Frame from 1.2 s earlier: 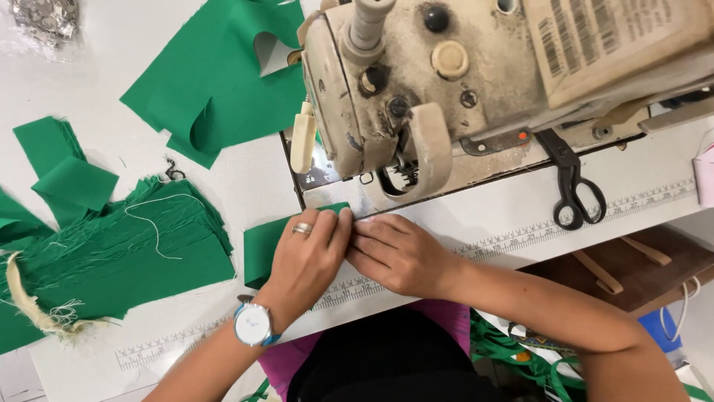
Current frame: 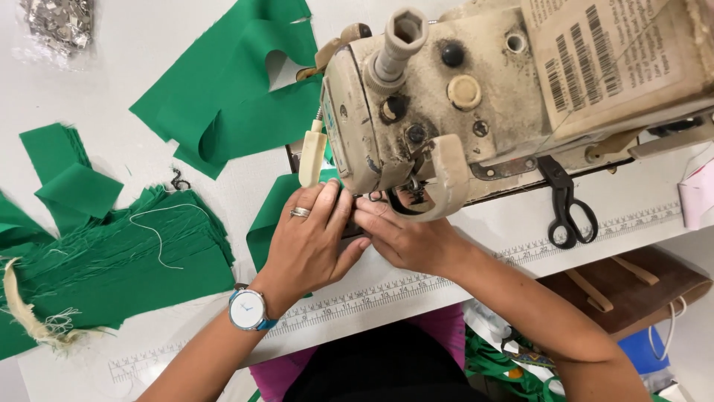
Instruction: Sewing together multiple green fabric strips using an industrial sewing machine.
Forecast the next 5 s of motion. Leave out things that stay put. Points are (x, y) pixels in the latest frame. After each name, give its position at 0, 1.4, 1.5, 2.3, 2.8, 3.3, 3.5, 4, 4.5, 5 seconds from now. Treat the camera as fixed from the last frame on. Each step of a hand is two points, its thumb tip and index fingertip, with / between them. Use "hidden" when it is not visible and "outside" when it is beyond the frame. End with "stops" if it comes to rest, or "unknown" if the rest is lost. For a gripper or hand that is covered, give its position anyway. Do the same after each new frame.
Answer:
green fabric strip: (271, 218) (267, 203) (263, 198) (282, 97) stops
green fabric strip: hidden hidden hidden (103, 300) (82, 326) (360, 302) (365, 286) (356, 282) stops
left hand: (370, 242)/(350, 189) (342, 215)/(337, 181) (338, 212)/(334, 178) (196, 271)/(186, 266) (175, 276)/(179, 272) (344, 251)/(345, 232) (347, 230)/(356, 221) (348, 233)/(353, 223) (342, 226)/(352, 220) (346, 235)/(352, 227)
right hand: (369, 228)/(347, 213) (369, 221)/(348, 201) (372, 223)/(353, 203) (377, 230)/(368, 213) (375, 234)/(366, 214) (374, 245)/(367, 231) (380, 235)/(371, 222) (379, 229)/(371, 213) (378, 234)/(369, 226) (381, 248)/(369, 244)

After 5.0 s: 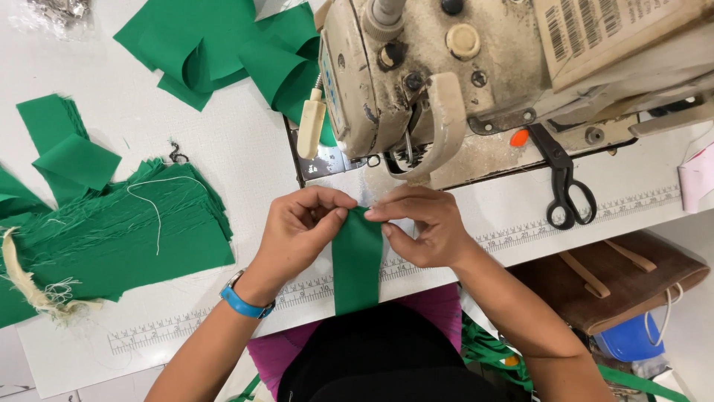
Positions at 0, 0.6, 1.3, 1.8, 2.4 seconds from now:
green fabric strip: (357, 259) (316, 284) (307, 247) (302, 233) (300, 223)
left hand: (346, 210)/(352, 201) (332, 204)/(349, 188) (367, 229)/(350, 178) (365, 210)/(349, 158) (356, 209)/(351, 172)
right hand: (381, 220)/(369, 217) (344, 233)/(343, 234) (374, 220)/(351, 211) (379, 197)/(350, 182) (381, 189)/(353, 172)

